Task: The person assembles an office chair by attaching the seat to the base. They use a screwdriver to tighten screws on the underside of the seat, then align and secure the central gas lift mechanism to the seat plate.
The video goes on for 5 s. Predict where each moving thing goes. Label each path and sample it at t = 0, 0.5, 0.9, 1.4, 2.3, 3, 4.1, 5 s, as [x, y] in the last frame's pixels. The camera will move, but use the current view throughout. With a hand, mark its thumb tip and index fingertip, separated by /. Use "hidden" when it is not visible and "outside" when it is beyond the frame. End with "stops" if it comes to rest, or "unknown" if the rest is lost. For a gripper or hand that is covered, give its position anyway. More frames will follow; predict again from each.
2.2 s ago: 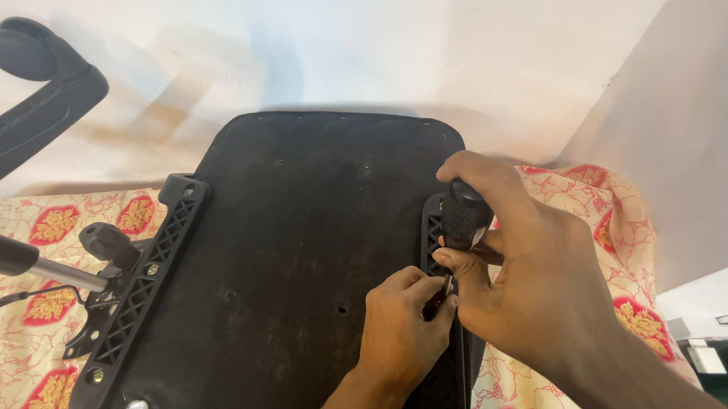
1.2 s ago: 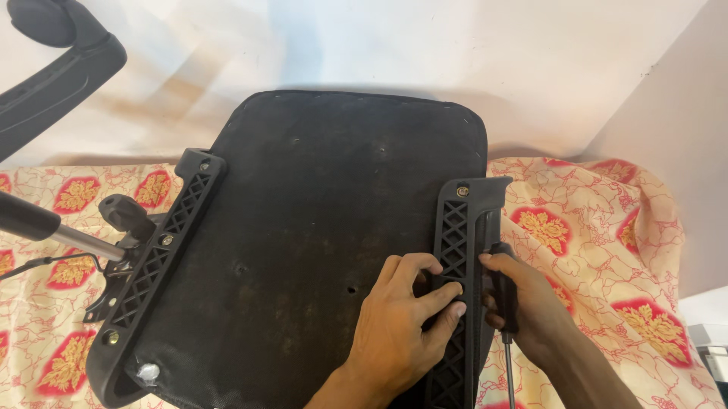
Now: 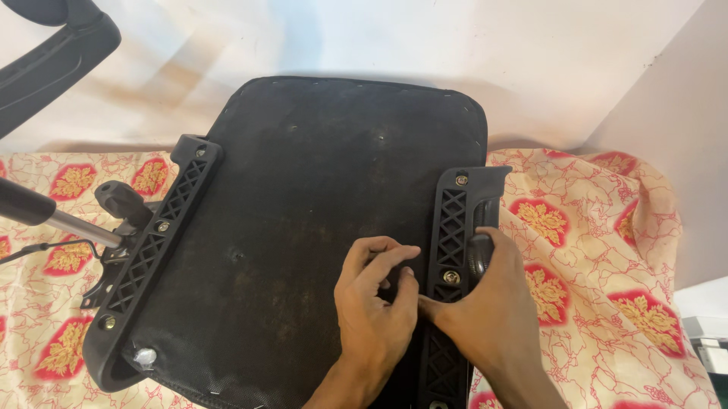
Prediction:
black-handled screwdriver: [482, 278] [474, 264] [483, 283] [494, 282] [488, 265] [499, 187] [526, 97] [519, 95]
left hand: [407, 271]/[414, 252] [407, 270]/[408, 246] [427, 256]/[426, 229] [438, 223]/[429, 186] [450, 223]/[437, 174] [444, 213]/[447, 179] [479, 173]/[474, 165] [469, 178]/[471, 165]
right hand: [413, 291]/[485, 229] [411, 282]/[483, 229] [432, 272]/[477, 239] [486, 211]/[473, 227] [482, 192]/[468, 214] [534, 122]/[532, 115] [537, 39]/[574, 6] [506, 73]/outside

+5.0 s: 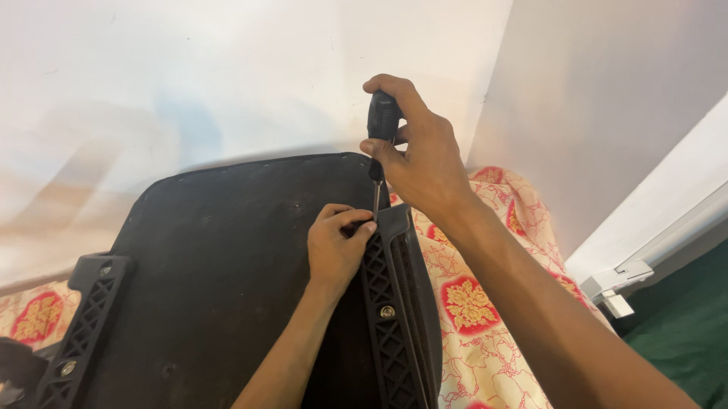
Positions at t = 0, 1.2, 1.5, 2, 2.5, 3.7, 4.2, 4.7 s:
black-handled screwdriver: [379, 157] [369, 149] [356, 142] [352, 164] [360, 153] [353, 157] [342, 165] [352, 155]
left hand: [372, 225]/[370, 214] [367, 230]/[368, 207] [371, 204]/[369, 203] [373, 208]/[372, 208] [354, 230]/[365, 207] [368, 208]/[365, 205] [369, 208]/[371, 208] [376, 217]/[372, 211]
right hand: [364, 142]/[369, 88] [339, 143]/[364, 97] [334, 140]/[358, 95] [333, 165]/[337, 112] [335, 143]/[364, 110] [331, 141]/[355, 108] [329, 156]/[309, 113] [326, 144]/[348, 109]

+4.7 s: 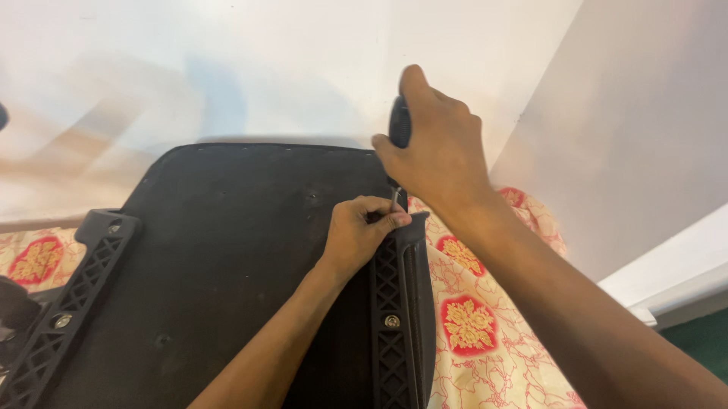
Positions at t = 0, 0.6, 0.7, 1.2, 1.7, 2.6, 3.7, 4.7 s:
black-handled screwdriver: [398, 153] [396, 164] [396, 158] [391, 158] [401, 146] [400, 153] [470, 378] [417, 355]
left hand: [403, 219]/[400, 212] [401, 213]/[401, 213] [397, 210]/[403, 205] [397, 211]/[400, 210] [407, 212]/[401, 198] [398, 207]/[400, 198] [388, 218]/[394, 204] [382, 219]/[388, 209]
right hand: [373, 138]/[404, 106] [374, 159]/[391, 105] [372, 151]/[404, 109] [385, 148]/[364, 83] [378, 153]/[397, 93] [380, 148]/[396, 98] [421, 309]/[432, 317] outside/[422, 320]

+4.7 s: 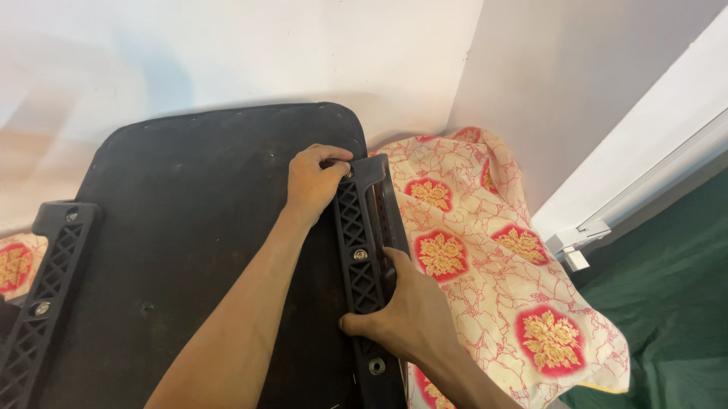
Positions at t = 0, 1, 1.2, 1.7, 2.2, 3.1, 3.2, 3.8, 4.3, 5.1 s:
black-handled screwdriver: [389, 278] [361, 317] [335, 297] [266, 295] [250, 300] [219, 310] stops
left hand: [345, 167]/[349, 157] [297, 219]/[280, 182] [272, 238]/[251, 201] [235, 265]/[211, 219] [174, 287]/[161, 236] [49, 295]/[30, 254] [37, 296]/[16, 256] [99, 340]/[97, 319] [115, 330]/[116, 328] [106, 363]/[111, 338]
right hand: [346, 324]/[391, 249] [301, 257]/[327, 209] [287, 244]/[318, 193] [230, 249]/[240, 196] [203, 257]/[196, 216] [118, 319]/[137, 263] [112, 319]/[131, 263] [64, 343]/[87, 292] [66, 352]/[88, 293] [67, 363]/[90, 303]

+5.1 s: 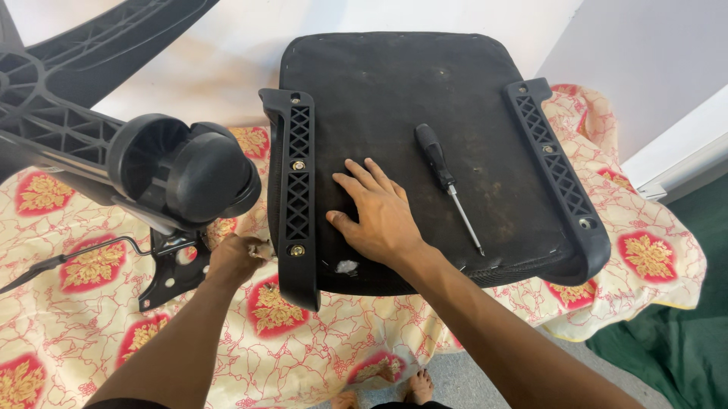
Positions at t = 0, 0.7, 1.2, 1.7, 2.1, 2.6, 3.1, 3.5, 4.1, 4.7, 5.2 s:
brass screw with washer: hidden hidden hidden hidden [507, 174] [531, 166] [531, 155] [488, 163] [487, 175] [583, 193] [591, 213]
left hand: [263, 264]/[263, 245] [256, 234]/[256, 236] [245, 206]/[247, 212] [366, 173]/[367, 166] [507, 163]/[512, 168] [533, 147]/[538, 164] [533, 166]/[532, 153] [492, 172]/[491, 159] [489, 174]/[488, 162] [583, 197]/[584, 183] [588, 212]/[592, 198]
right hand: [331, 219]/[340, 176] [333, 221]/[341, 178] [336, 227]/[339, 185] [413, 195]/[409, 151] [509, 182]/[505, 156] [533, 173]/[529, 161] [534, 161]/[526, 155] [488, 168]/[482, 163] [485, 174]/[474, 179] [574, 181]/[545, 183] [578, 174]/[547, 177]

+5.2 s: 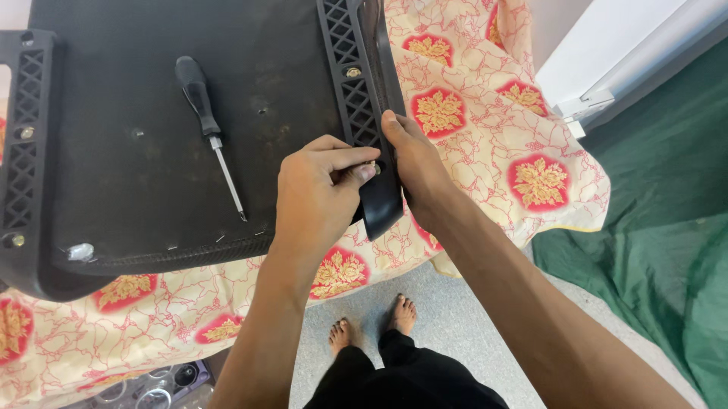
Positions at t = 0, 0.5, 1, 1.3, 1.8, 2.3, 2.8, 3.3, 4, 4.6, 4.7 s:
black-handled screwdriver: [212, 132] [212, 132] [212, 132] [212, 132] [212, 132] [212, 132] [212, 132] [212, 132] [223, 120] [345, 119] [345, 127]
left hand: [370, 167]/[376, 148] [372, 170]/[375, 147] [372, 164]/[379, 156] [366, 155]/[362, 148] [380, 163]/[376, 161] [378, 165]/[363, 169] [378, 161]/[371, 160] [373, 157]/[352, 145] [242, 122]/[215, 121] [341, 135]/[350, 122] [349, 141]/[362, 131]
right hand: [388, 114]/[373, 118] [392, 114]/[376, 120] [391, 114]/[378, 119] [390, 112]/[378, 119] [390, 113]/[380, 120] [393, 113]/[380, 121] [390, 112]/[379, 119] [390, 113]/[382, 120] [390, 114]/[388, 113] [349, 88]/[355, 88] [350, 88]/[354, 97]

